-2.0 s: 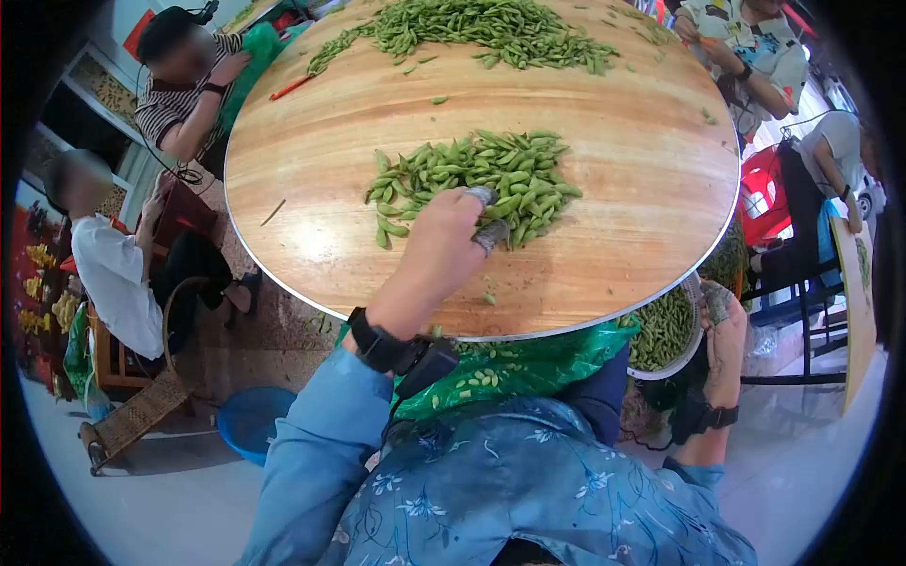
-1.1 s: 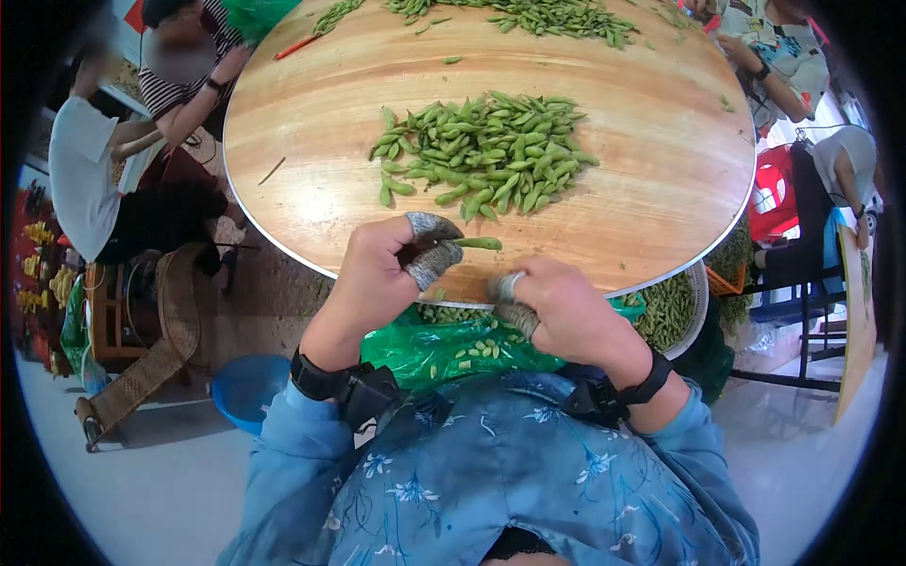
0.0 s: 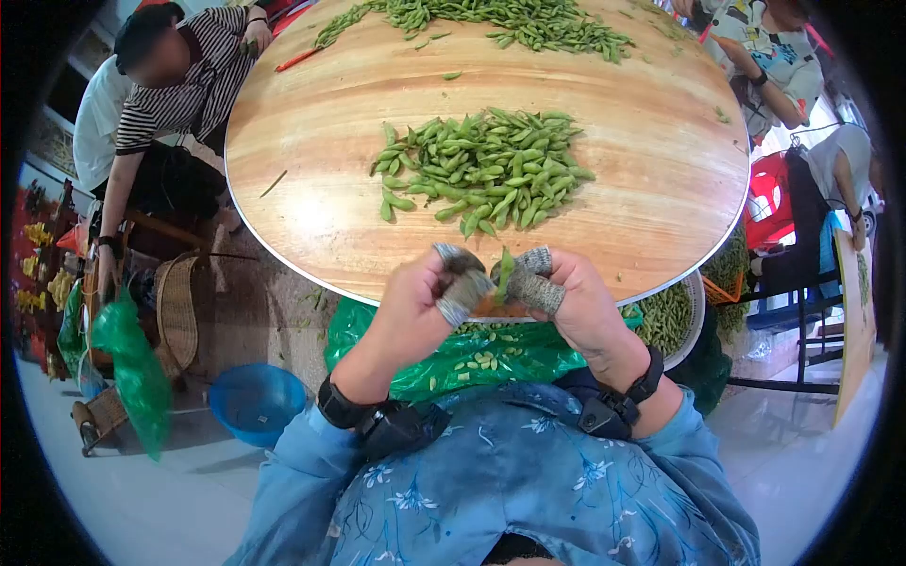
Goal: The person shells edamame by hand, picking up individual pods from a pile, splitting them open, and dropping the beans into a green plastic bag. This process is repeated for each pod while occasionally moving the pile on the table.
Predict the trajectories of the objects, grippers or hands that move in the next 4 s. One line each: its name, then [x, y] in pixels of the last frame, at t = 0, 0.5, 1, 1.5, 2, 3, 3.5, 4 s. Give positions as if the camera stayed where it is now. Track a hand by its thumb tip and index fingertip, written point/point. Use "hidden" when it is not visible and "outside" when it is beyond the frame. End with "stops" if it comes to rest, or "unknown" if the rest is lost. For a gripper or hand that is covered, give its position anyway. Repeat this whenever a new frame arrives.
green edamame pod: [504, 275] [505, 264] [513, 277] [513, 288] [509, 282] [509, 310] hidden hidden
left hand: [481, 282]/[478, 270] [502, 291]/[501, 297] [498, 308]/[500, 304] [490, 325]/[494, 314] [482, 314]/[489, 294] [499, 329]/[501, 318] [510, 206]/[508, 185] [503, 242]/[494, 222]
right hand: [510, 290]/[504, 287] [523, 287]/[514, 283] [531, 301]/[519, 299] [524, 315]/[519, 313] [520, 304]/[515, 298] [528, 329]/[522, 317] [695, 316]/[692, 298] [533, 272]/[518, 247]

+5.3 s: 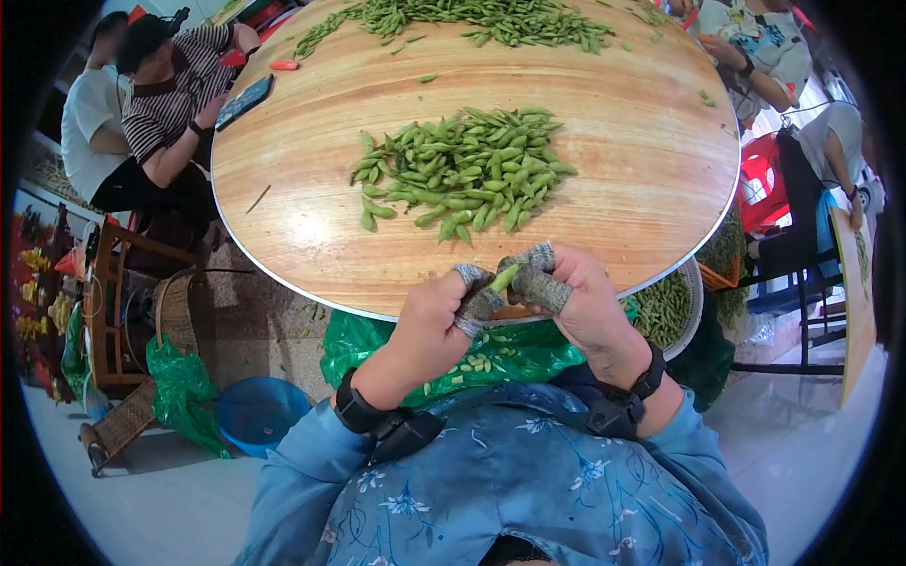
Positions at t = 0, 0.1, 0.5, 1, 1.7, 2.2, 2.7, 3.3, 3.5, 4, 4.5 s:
green edamame pod: [504, 279] [501, 279] [498, 281] [499, 299] hidden hidden hidden hidden hidden hidden hidden
green edamame pod: hidden hidden hidden hidden hidden hidden hidden [486, 257] [493, 265] [502, 270] [495, 281]
left hand: [493, 302]/[486, 289] [492, 302]/[488, 294] [470, 271]/[484, 290] [489, 305]/[490, 315] [469, 233]/[471, 215] [437, 227]/[451, 214] [441, 241]/[425, 232] [462, 274]/[474, 267] [466, 284]/[474, 272] [473, 297]/[479, 277] [490, 296]/[480, 283]
right hand: [520, 278]/[513, 279] [518, 280]/[513, 279] [517, 283]/[507, 271] [510, 311]/[503, 302] [695, 302]/[689, 284] [607, 293]/[603, 274] [573, 287]/[567, 272] [510, 273]/[497, 266] [517, 277]/[505, 272] [519, 274]/[511, 272] [506, 284]/[496, 283]

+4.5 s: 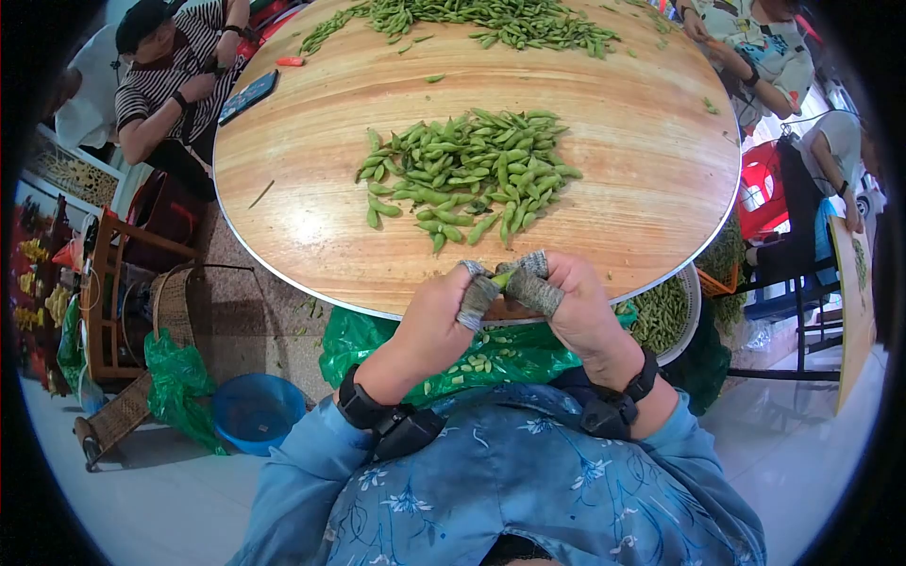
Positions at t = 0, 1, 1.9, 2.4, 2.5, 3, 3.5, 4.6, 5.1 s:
green edamame pod: [501, 280] [494, 307] [498, 314] [508, 317] [504, 310] [492, 313] [495, 304] hidden hidden
green edamame pod: [481, 228] [481, 228] [481, 228] [481, 228] [481, 228] [481, 228] [481, 228] [476, 247] [501, 294]
left hand: [497, 295]/[486, 282] [488, 319]/[484, 317] [493, 308]/[503, 307] [492, 328]/[500, 313] [491, 315]/[499, 308] [474, 314]/[494, 304] [487, 312]/[493, 296] [469, 251]/[470, 253] [489, 303]/[491, 306]
right hand: [513, 284]/[502, 283] [508, 322]/[509, 311] [514, 312]/[513, 313] [535, 294]/[522, 309] [533, 293]/[524, 301] [514, 306]/[510, 311] [511, 310]/[510, 307] [573, 298]/[561, 283] [524, 296]/[509, 293]

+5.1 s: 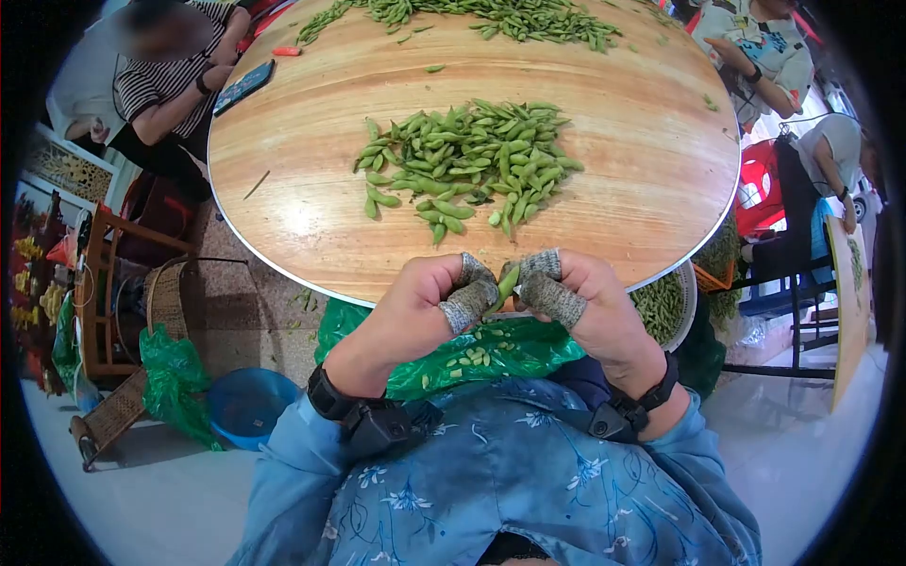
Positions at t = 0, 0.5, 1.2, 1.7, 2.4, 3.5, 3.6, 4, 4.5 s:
green edamame pod: [505, 286] [505, 284] [493, 282] [497, 298] [642, 290] hidden hidden hidden hidden
left hand: [493, 295]/[495, 298] [496, 299]/[493, 298] [472, 271]/[484, 286] [494, 302]/[494, 312] [515, 250]/[517, 237] [471, 291]/[482, 277] [468, 295]/[484, 277] [501, 269]/[499, 253] [499, 284]/[507, 262]
right hand: [529, 288]/[513, 285] [519, 283]/[511, 286] [516, 283]/[502, 270] [508, 309]/[508, 304] [661, 282]/[656, 283] [606, 285]/[605, 269] [594, 274]/[595, 257] [585, 280]/[587, 259] [541, 299]/[538, 277]

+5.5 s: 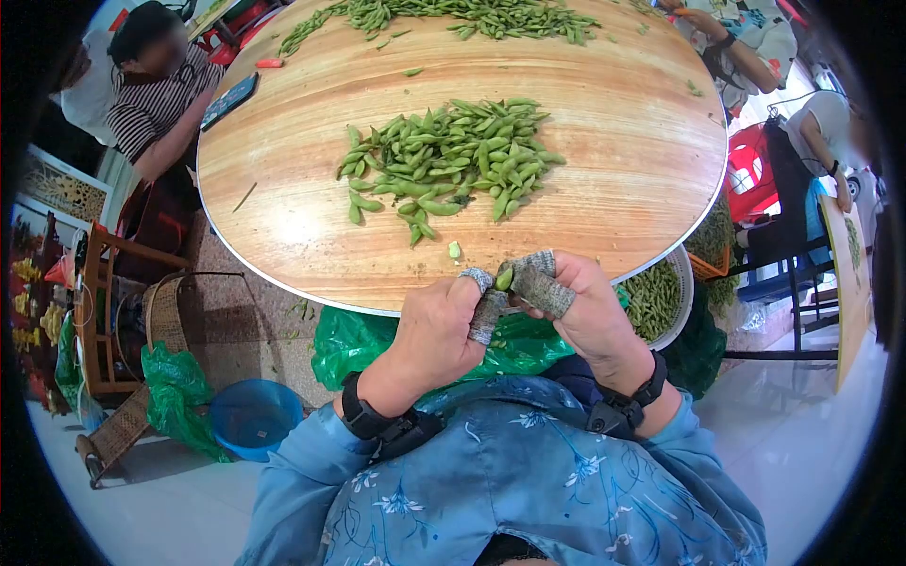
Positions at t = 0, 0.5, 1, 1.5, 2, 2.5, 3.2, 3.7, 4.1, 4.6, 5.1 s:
left hand: [486, 306]/[485, 291] [499, 308]/[495, 303] [502, 306]/[495, 306] [506, 299]/[505, 300] [500, 306]/[504, 297] [497, 316]/[495, 304] [507, 309]/[501, 298] [498, 313]/[491, 296] [483, 306]/[488, 287] [489, 313]/[488, 289] [480, 312]/[485, 287]
right hand: [522, 284]/[508, 281] [517, 285]/[507, 276] [530, 305]/[511, 289] [527, 294]/[515, 270] [538, 296]/[520, 284] [532, 294]/[518, 289] [520, 300]/[516, 290] [513, 303]/[508, 295] [511, 306]/[513, 291] [533, 284]/[519, 276] [518, 287]/[514, 288]

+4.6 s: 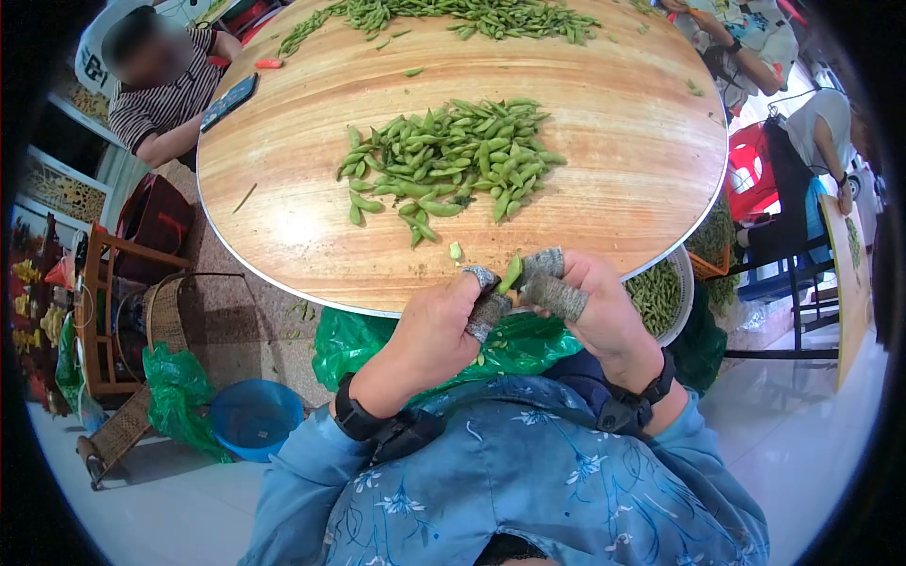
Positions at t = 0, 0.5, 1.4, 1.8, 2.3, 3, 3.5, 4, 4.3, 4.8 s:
green edamame pod: [510, 275] [511, 276] [500, 299] [490, 281] [488, 283] [485, 279] [485, 281] [497, 285] [488, 281] [484, 284]
left hand: [490, 314]/[489, 290] [481, 313]/[486, 288] [485, 302]/[490, 315] [483, 290]/[479, 288] [474, 291]/[464, 276] [484, 297]/[484, 282] [477, 294]/[479, 285] [486, 290]/[485, 282] [475, 285]/[473, 278] [474, 297]/[472, 284]
right hand: [535, 285]/[520, 277] [520, 288]/[515, 289] [512, 301]/[499, 284] [503, 286]/[500, 272] [500, 292]/[495, 275] [498, 292]/[495, 280] [498, 287]/[492, 279] [511, 290]/[510, 275] [498, 291]/[494, 281] [504, 294]/[498, 282]

